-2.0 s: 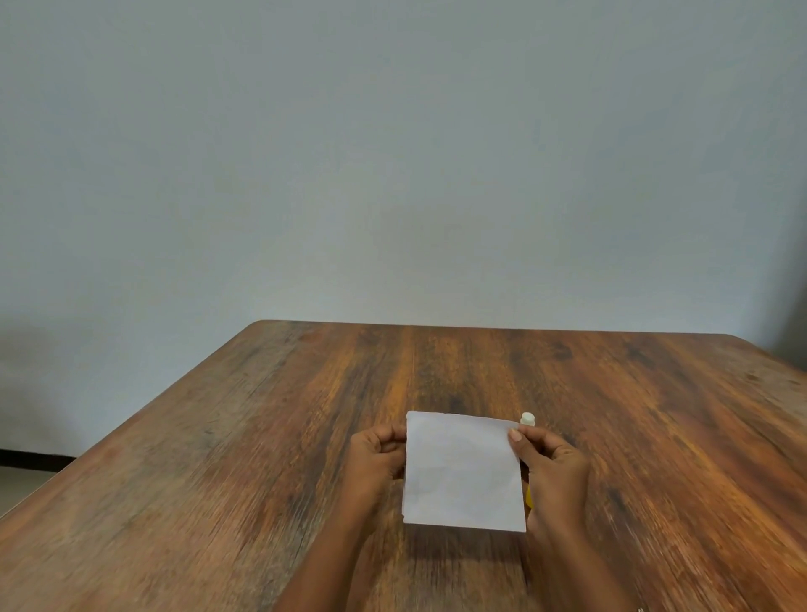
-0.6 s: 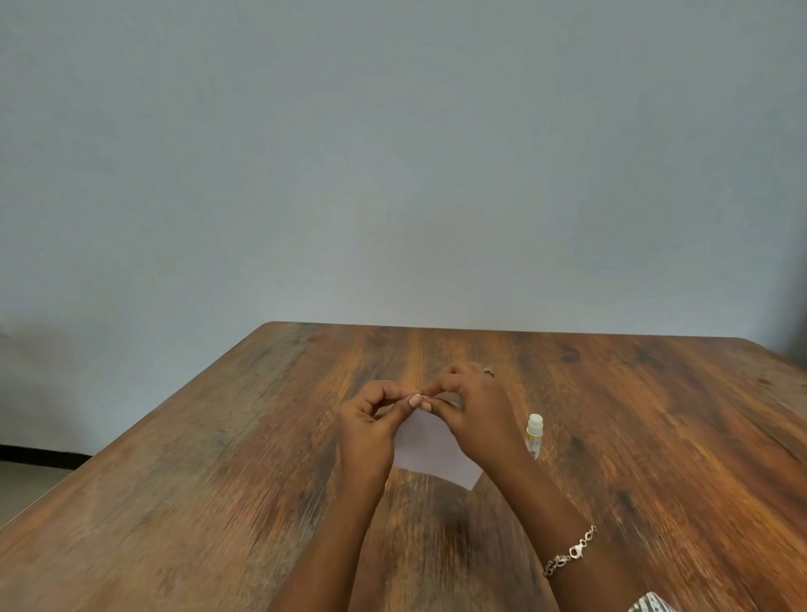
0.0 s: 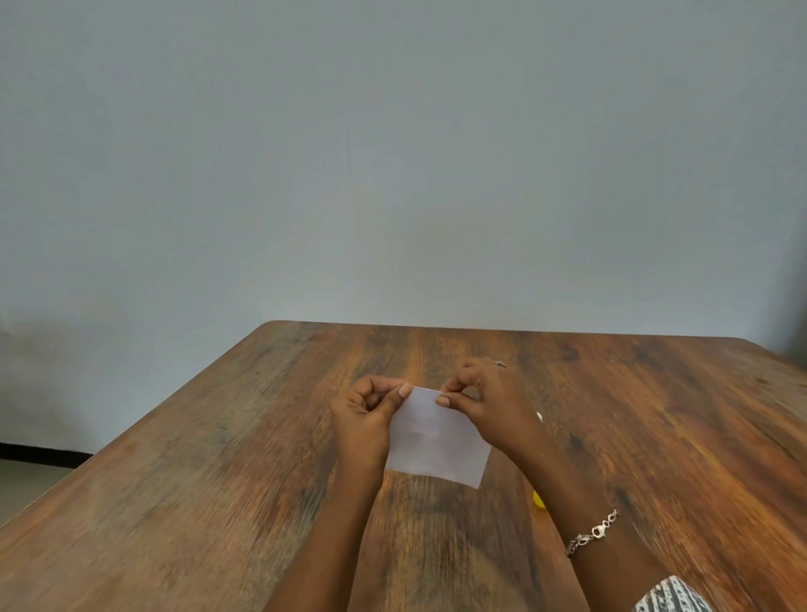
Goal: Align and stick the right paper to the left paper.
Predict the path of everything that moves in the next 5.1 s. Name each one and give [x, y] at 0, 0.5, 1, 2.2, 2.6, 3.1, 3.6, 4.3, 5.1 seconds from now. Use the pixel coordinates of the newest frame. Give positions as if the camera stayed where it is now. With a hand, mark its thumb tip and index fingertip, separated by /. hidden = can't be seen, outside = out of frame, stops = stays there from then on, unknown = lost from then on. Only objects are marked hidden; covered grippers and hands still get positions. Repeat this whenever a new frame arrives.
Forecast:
white paper sheets stuck together: [436, 438] [442, 429] [447, 426] [420, 440] [438, 433] [451, 457] [451, 475] [443, 444] [441, 463]
left hand: [404, 386]/[406, 387] [399, 379]/[401, 378] [394, 379]/[399, 379] [420, 370]/[434, 371] [398, 364]/[409, 364] [460, 391]/[461, 384] [454, 392]/[460, 400] [400, 378]/[412, 378] [477, 407]/[477, 407]
right hand: [434, 389]/[441, 391] [490, 390]/[493, 394] [491, 389]/[487, 387] [478, 430]/[479, 434] [480, 413]/[474, 408] [467, 405]/[468, 411] [460, 410]/[456, 410] [497, 453]/[494, 450] [470, 415]/[466, 421]

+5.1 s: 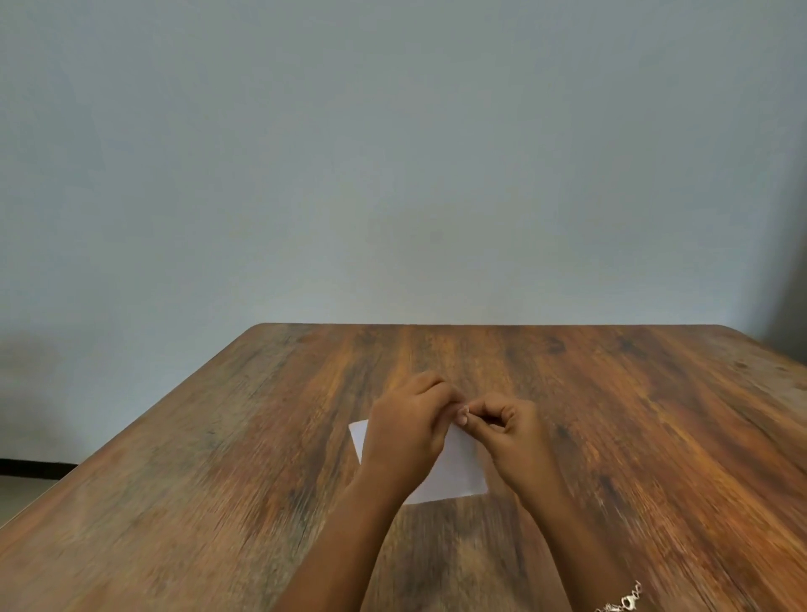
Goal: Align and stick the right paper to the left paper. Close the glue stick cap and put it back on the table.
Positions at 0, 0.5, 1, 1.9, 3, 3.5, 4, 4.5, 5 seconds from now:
glue stick: [518, 418] [518, 418] [518, 418] [518, 418] [491, 414] [469, 420] [491, 426] [494, 428] [488, 443]
left hand: [459, 400]/[459, 401] [428, 381]/[433, 385] [390, 382]/[401, 390] [400, 459]/[392, 446] [497, 421]/[492, 399] [467, 415]/[482, 401] [489, 421]/[504, 409] [494, 422]/[503, 408] [489, 436]/[494, 419]
right hand: [453, 409]/[449, 415] [456, 427]/[453, 433] [479, 439]/[476, 445] [454, 449]/[457, 449] [483, 425]/[473, 413] [457, 463]/[459, 412] [471, 456]/[474, 414] [475, 458]/[474, 414] [469, 474]/[468, 433]

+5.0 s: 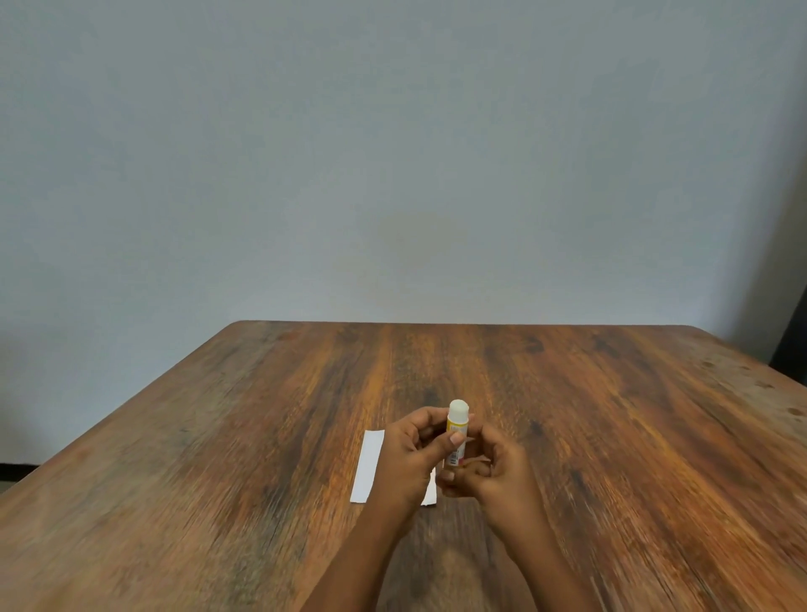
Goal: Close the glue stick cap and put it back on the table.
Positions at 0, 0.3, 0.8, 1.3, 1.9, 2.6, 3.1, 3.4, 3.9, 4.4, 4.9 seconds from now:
glue stick: [456, 437] [451, 437] [456, 442] [456, 445] [460, 451] [460, 462] [466, 464] [452, 453] [443, 465] stops
yellow glue stick cap: hidden hidden hidden hidden hidden hidden hidden hidden [503, 485] [497, 448] [479, 459]
left hand: [460, 431]/[466, 415] [454, 430]/[464, 414] [459, 439]/[465, 422] [462, 446]/[461, 430] [474, 455]/[462, 446] [469, 465]/[459, 454] [475, 466]/[466, 456] [464, 460]/[448, 451] [457, 469]/[446, 460] [460, 469]/[452, 460] [465, 468]/[464, 462]
right hand: [441, 468]/[440, 428] [444, 470]/[439, 427] [439, 477]/[443, 436] [448, 475]/[438, 435] [446, 465]/[442, 442] [449, 477]/[440, 449] [443, 471]/[449, 453] [463, 489]/[446, 433] [505, 481]/[486, 475] [498, 459]/[494, 432] [471, 469]/[462, 451]

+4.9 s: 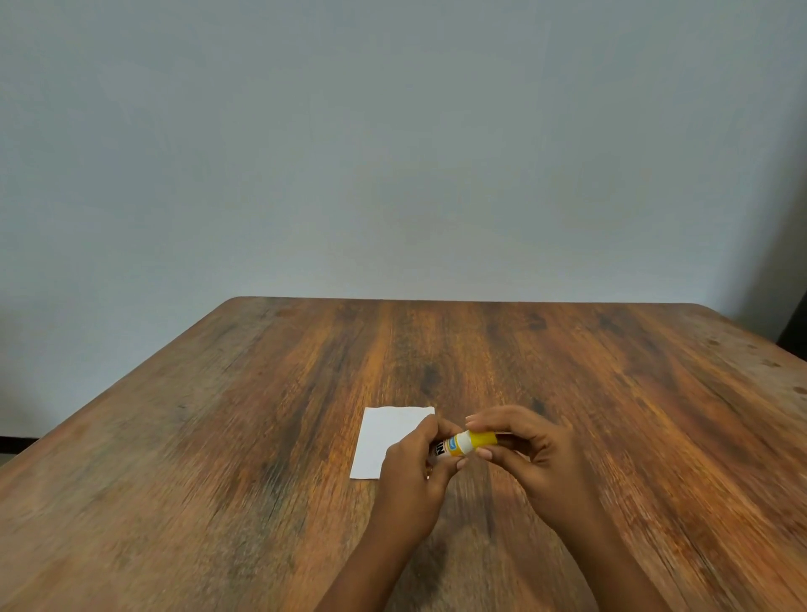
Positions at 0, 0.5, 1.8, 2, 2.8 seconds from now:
glue stick: [448, 448] [447, 450] [451, 455] [459, 448] [488, 435]
yellow glue stick cap: [483, 438] [477, 443] [478, 432] [482, 418] [492, 408]
left hand: [468, 447]/[467, 440] [467, 445]/[461, 436] [469, 452]/[453, 456] [478, 474]/[454, 435] [454, 479]/[414, 397]
right hand: [474, 447]/[465, 429] [463, 450]/[457, 437] [451, 433]/[468, 444] [454, 432]/[457, 429] [480, 419]/[507, 386]

